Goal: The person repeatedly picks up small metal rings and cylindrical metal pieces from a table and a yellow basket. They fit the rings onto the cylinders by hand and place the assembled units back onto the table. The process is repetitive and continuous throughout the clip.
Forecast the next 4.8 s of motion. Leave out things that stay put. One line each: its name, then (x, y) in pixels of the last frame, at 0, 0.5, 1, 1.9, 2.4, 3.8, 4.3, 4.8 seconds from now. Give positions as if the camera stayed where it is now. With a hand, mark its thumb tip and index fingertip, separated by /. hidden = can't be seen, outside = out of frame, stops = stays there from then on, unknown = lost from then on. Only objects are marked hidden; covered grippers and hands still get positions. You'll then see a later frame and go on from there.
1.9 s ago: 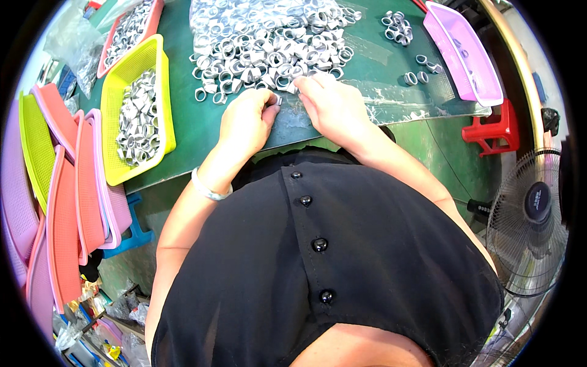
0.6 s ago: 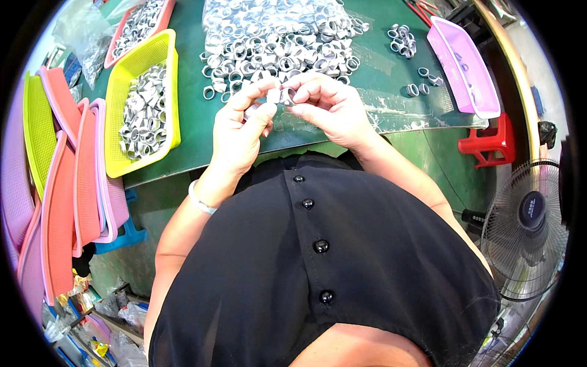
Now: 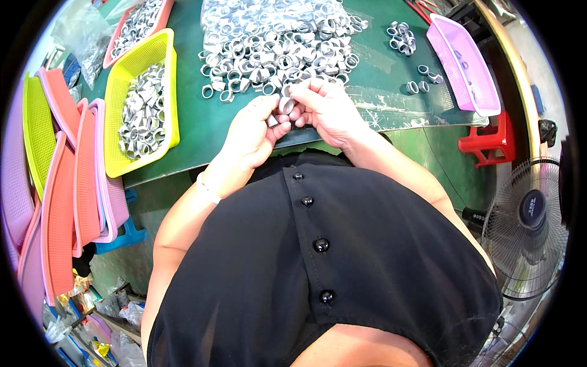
silver metal ring: (285, 106) (280, 105) (253, 111) hidden hidden hidden hidden hidden
silver metal ring: hidden hidden hidden (319, 93) (320, 94) (278, 86) hidden hidden
left hand: (272, 95)/(279, 101) (271, 96)/(279, 95) (244, 88)/(259, 95) (319, 112)/(313, 85) (329, 111)/(327, 83) (265, 74)/(291, 90) (138, 89)/(127, 85) (314, 109)/(311, 90)
right hand: (295, 88)/(292, 97) (298, 86)/(291, 92) (298, 108)/(293, 101) (341, 84)/(337, 90) (334, 87)/(322, 95) (325, 96)/(317, 107) (326, 102)/(324, 94) (333, 106)/(333, 99)

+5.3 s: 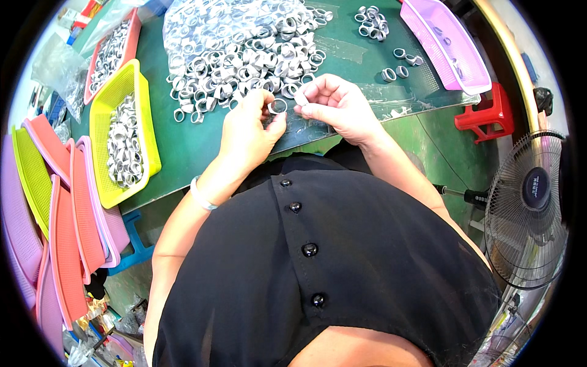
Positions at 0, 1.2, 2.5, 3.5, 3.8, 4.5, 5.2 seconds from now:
silver metal ring: (278, 106) (263, 114) hidden (248, 121) (249, 122) (251, 140) hidden
silver metal ring: (301, 98) (287, 109) hidden hidden hidden hidden hidden
silver metal ring: hidden hidden (267, 122) (267, 115) (268, 116) (258, 112) hidden
silver metal ring: hidden hidden (294, 116) (283, 110) (281, 112) (281, 111) hidden
left hand: (280, 116)/(272, 105) (251, 98)/(274, 110) (273, 130)/(261, 123) (269, 128)/(267, 111) (269, 129)/(269, 113) (244, 103)/(263, 120) (166, 107)/(179, 103)
right hand: (305, 111)/(304, 96) (292, 98)/(283, 108) (303, 124)/(300, 112) (288, 124)/(279, 103) (287, 126)/(277, 96) (289, 104)/(276, 100) (294, 79)/(282, 68)

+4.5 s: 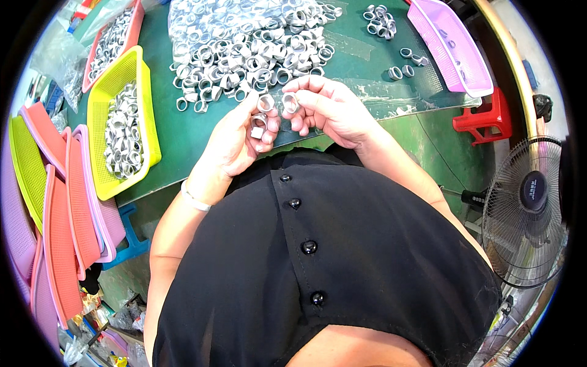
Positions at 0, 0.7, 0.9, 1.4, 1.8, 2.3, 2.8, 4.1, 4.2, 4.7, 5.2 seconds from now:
silver metal ring: hidden hidden hidden hidden (276, 81) (274, 86) (269, 103) (254, 106) (253, 105) (260, 104) hidden
silver metal ring: hidden hidden hidden (296, 69) (290, 74) (286, 85) (284, 101) hidden hidden hidden hidden
left hand: (252, 93)/(270, 111) (171, 93)/(184, 90) (136, 95)/(126, 84) (275, 78)/(260, 80) (273, 99)/(269, 89) (276, 96)/(278, 76) (253, 79)/(281, 91) (284, 99)/(281, 87) (284, 98)/(279, 82) (262, 77)/(277, 91) (178, 87)/(179, 75)
right hand: (299, 95)/(285, 92) (303, 71)/(293, 59) (304, 68)/(293, 60) (303, 71)/(301, 69) (301, 82)/(295, 75) (293, 86)/(288, 79) (287, 86)/(283, 91) (307, 96)/(304, 79) (305, 96)/(301, 74) (302, 80)/(294, 91) (308, 72)/(302, 59)

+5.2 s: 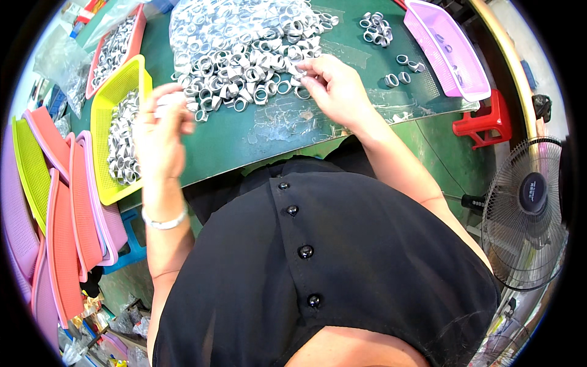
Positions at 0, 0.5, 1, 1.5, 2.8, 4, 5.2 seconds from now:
silver metal ring: hidden hidden (279, 81) (276, 87) (265, 97) hidden hidden
silver metal ring: hidden hidden (288, 81) (285, 86) (275, 95) hidden hidden
left hand: (178, 98)/(179, 87) (248, 92)/(239, 79) (283, 89)/(287, 80) (281, 91)/(282, 77) (274, 109)/(268, 87) (128, 107)/(131, 97) (234, 75)/(228, 72)
right hand: (304, 82)/(298, 69) (300, 85)/(297, 77) (296, 92)/(291, 85) (283, 95)/(280, 82) (284, 108)/(276, 71) (268, 74)/(262, 64) (252, 66)/(250, 61)

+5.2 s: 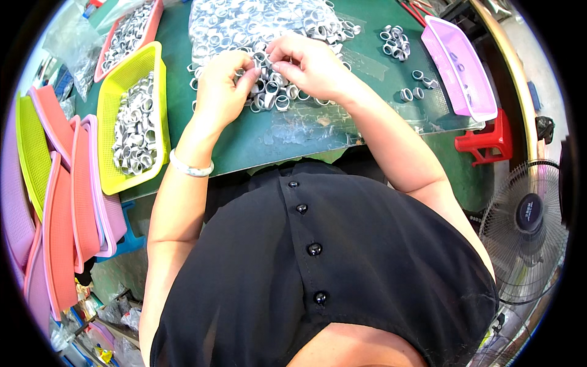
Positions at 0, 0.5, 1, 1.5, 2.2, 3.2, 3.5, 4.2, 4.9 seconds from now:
silver metal ring: (258, 61) (262, 81) (262, 90) (243, 122) hidden (259, 126) (259, 127) hidden hidden
silver metal ring: (269, 59) (275, 77) (277, 83) (252, 123) hidden hidden hidden hidden hidden
left hand: (256, 73)/(250, 69) (260, 87)/(261, 70) (245, 79)/(264, 89) (245, 95)/(255, 103) (266, 100)/(270, 96) (259, 94)/(272, 102) (252, 93)/(271, 105) (143, 100)/(135, 92) (270, 103)/(270, 100)
right hand: (276, 66)/(275, 61) (277, 87)/(266, 69) (292, 74)/(282, 84) (285, 95)/(279, 88) (292, 110)/(290, 101) (288, 102)/(279, 99) (301, 88)/(287, 98) (282, 78)/(285, 68) (295, 97)/(298, 92)

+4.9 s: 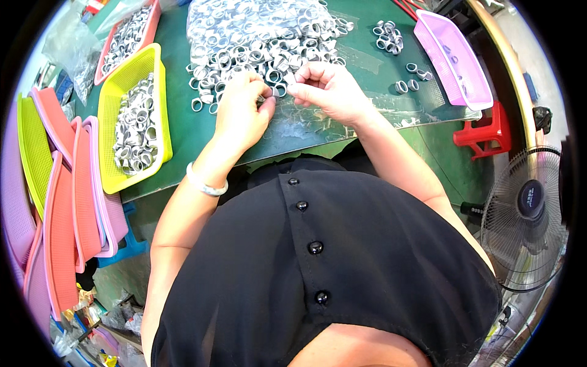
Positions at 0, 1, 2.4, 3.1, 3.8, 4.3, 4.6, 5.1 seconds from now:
silver metal ring: hidden (274, 94) (242, 121) (246, 128) (250, 136) hidden hidden hidden
silver metal ring: (293, 81) (286, 94) hidden hidden hidden hidden hidden hidden
silver metal ring: hidden hidden (259, 103) (263, 102) (266, 118) hidden hidden hidden
silver metal ring: hidden hidden hidden hidden hidden (245, 114) (245, 114) (257, 107)
left hand: (268, 98)/(267, 95) (258, 86)/(279, 94) (264, 111)/(257, 117) (261, 104)/(266, 101) (251, 102)/(265, 105) (119, 109)/(112, 103) (233, 120)/(225, 102) (261, 118)/(256, 100)
right hand: (292, 91)/(294, 87) (293, 89)/(289, 102) (284, 114)/(278, 96) (284, 103)/(277, 92) (280, 107)/(271, 99) (277, 85)/(275, 74) (276, 87)/(273, 74) (278, 117)/(273, 101)

